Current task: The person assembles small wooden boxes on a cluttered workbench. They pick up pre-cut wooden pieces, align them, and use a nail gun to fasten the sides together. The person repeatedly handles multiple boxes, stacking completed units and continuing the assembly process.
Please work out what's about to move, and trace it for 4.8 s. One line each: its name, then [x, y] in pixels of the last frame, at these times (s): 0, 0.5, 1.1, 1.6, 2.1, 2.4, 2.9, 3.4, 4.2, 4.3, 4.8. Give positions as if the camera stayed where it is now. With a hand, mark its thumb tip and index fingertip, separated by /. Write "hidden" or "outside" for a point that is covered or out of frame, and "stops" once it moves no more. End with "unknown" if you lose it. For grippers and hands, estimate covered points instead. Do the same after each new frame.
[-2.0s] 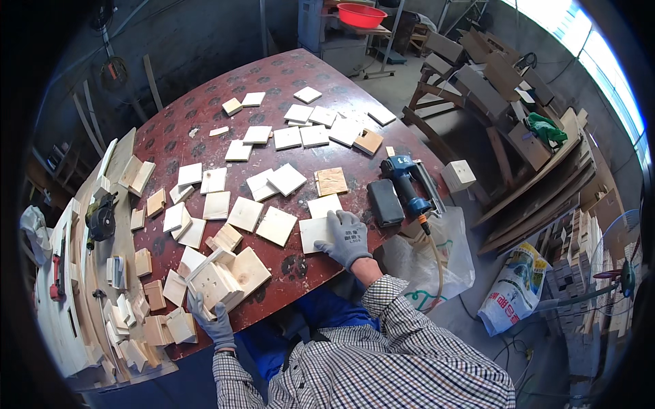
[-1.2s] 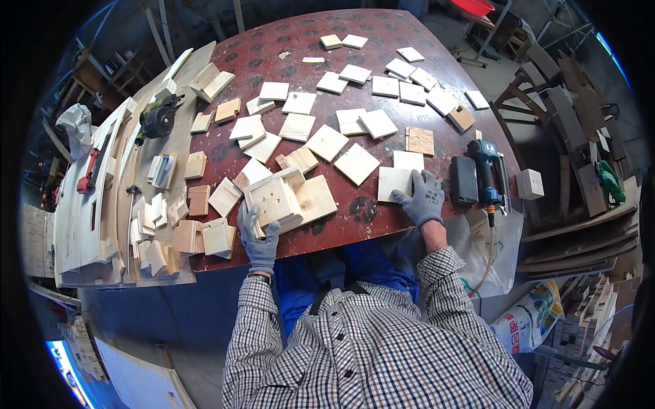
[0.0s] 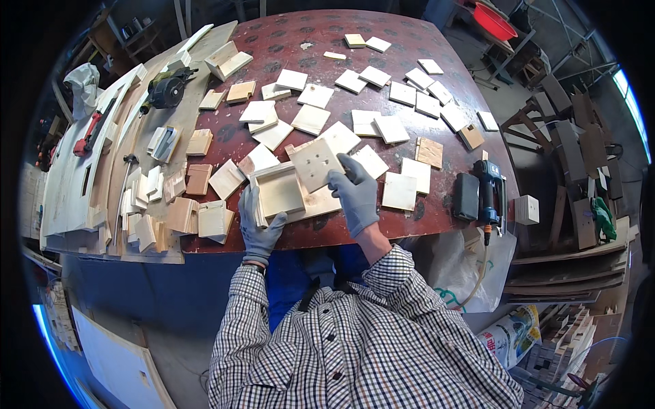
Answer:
wooden square with holes: [316, 164] [436, 136] [425, 124] stops
pale wooden square: [279, 194] [279, 194] [279, 194] [279, 194] [284, 195] [290, 186] [288, 199] [336, 187] [355, 192] stops
left hand: [288, 214]/[254, 188] [276, 211]/[249, 188] [274, 214]/[248, 191] [275, 210]/[250, 186] [278, 213]/[250, 186] [283, 212]/[253, 186] [292, 216]/[254, 185] [290, 216]/[254, 185] [290, 218]/[251, 186] [290, 218]/[251, 186] [283, 217]/[245, 187]
right hand: [335, 172]/[341, 158] [440, 140]/[444, 139] [414, 167]/[430, 155] [317, 195]/[321, 177] [303, 209]/[306, 187] [310, 195]/[309, 184] [306, 194]/[306, 191] [348, 185]/[351, 171] [295, 210]/[304, 185] [295, 211]/[304, 186] [310, 204]/[327, 174]

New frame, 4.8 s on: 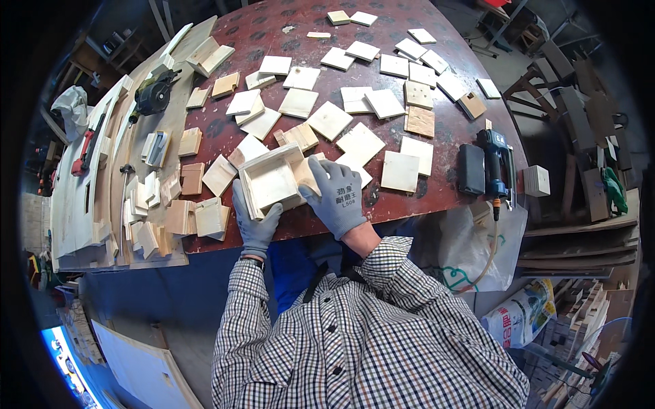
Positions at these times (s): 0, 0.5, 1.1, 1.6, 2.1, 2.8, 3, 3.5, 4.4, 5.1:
wooden corner jig: [281, 180] [285, 177] [285, 180] [282, 182] [282, 190] [286, 200] [286, 192] [288, 180] [282, 180] [282, 177]
pale wooden square: [354, 169] [349, 173] [415, 170] [372, 178] [373, 193] [373, 193] [373, 193] [373, 193] [373, 193] [361, 198]
pale wooden square: [400, 171] [400, 171] [400, 171] [368, 158] [364, 178] stops
wooden square with printed edge: [423, 75] [423, 75] [423, 75] [423, 75] [423, 75] [423, 75] [414, 78] [392, 88] [376, 189] [373, 194]
left hand: [280, 207]/[238, 181] [285, 203]/[243, 178] [279, 209]/[243, 181] [275, 210]/[240, 184] [279, 221]/[242, 194] [283, 220]/[259, 201] [281, 220]/[254, 196] [289, 209]/[250, 181] [273, 209]/[238, 181] [276, 208]/[238, 180]
right hand: [305, 191]/[319, 158] [346, 198]/[366, 158] [401, 190]/[432, 165] [367, 203]/[382, 167] [433, 92]/[448, 81] [408, 68]/[418, 58] [397, 84]/[399, 67] [400, 99]/[394, 87] [386, 216]/[382, 196] [376, 217]/[379, 171]

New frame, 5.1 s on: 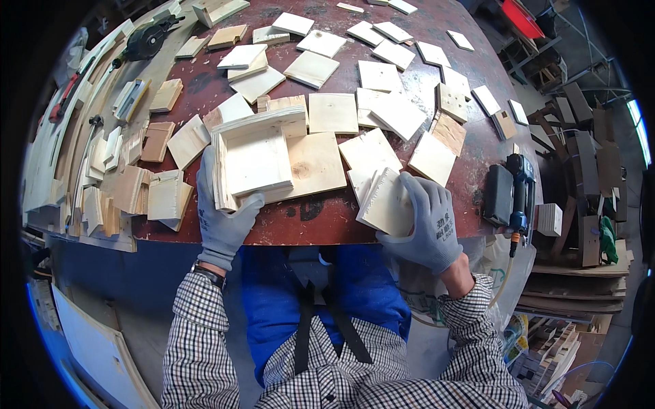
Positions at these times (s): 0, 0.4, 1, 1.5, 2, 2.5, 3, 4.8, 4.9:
pale wooden square: [368, 204] [305, 186] [336, 214] hidden hidden hidden hidden hidden hidden
wooden square with printed edge: [390, 202] [333, 186] [364, 217] [373, 188] [373, 188] [373, 188] [373, 188] hidden hidden
smooth white wooden square: [399, 115] [399, 115] [399, 115] [382, 106] [422, 117] [420, 165] [376, 185] [394, 171] [400, 165]
left hand: [254, 198]/[210, 150] [254, 197]/[209, 148] [248, 195]/[210, 149] [241, 197]/[204, 152] [241, 195]/[204, 150] [246, 193]/[206, 148] [247, 192]/[208, 148] [266, 193]/[217, 144] [267, 192]/[218, 143]
right hand: [385, 232]/[404, 175] [336, 230]/[351, 147] [359, 249]/[380, 184] [375, 130]/[392, 107] [455, 125]/[445, 122] [457, 175]/[445, 166] [409, 210]/[400, 196] [387, 194]/[410, 147] [392, 190]/[417, 143]

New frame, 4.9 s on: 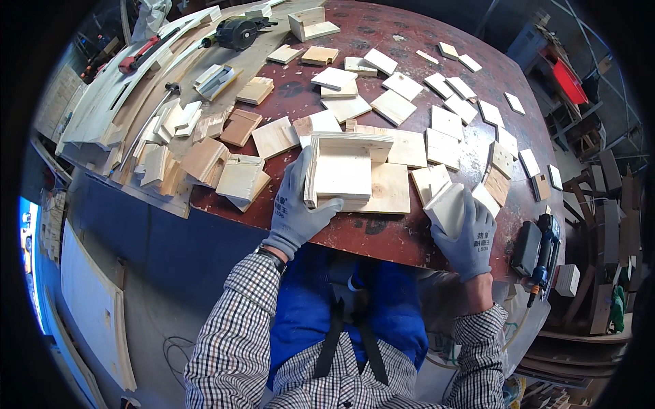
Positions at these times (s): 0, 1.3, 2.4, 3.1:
smooth white wooden square: [448, 209] [467, 193] stops
beige plywood square: [275, 137] [258, 105] [249, 108] [294, 241]
whitish plywood squares: [317, 125] [317, 125] [271, 105] [320, 246]
left hand: [336, 204]/[307, 148] [272, 117]/[250, 94] [251, 159]/[245, 101] [322, 297]/[287, 202]
right hand: [440, 227]/[469, 190] [453, 207]/[484, 185] [453, 207]/[483, 185] [454, 212]/[482, 179]

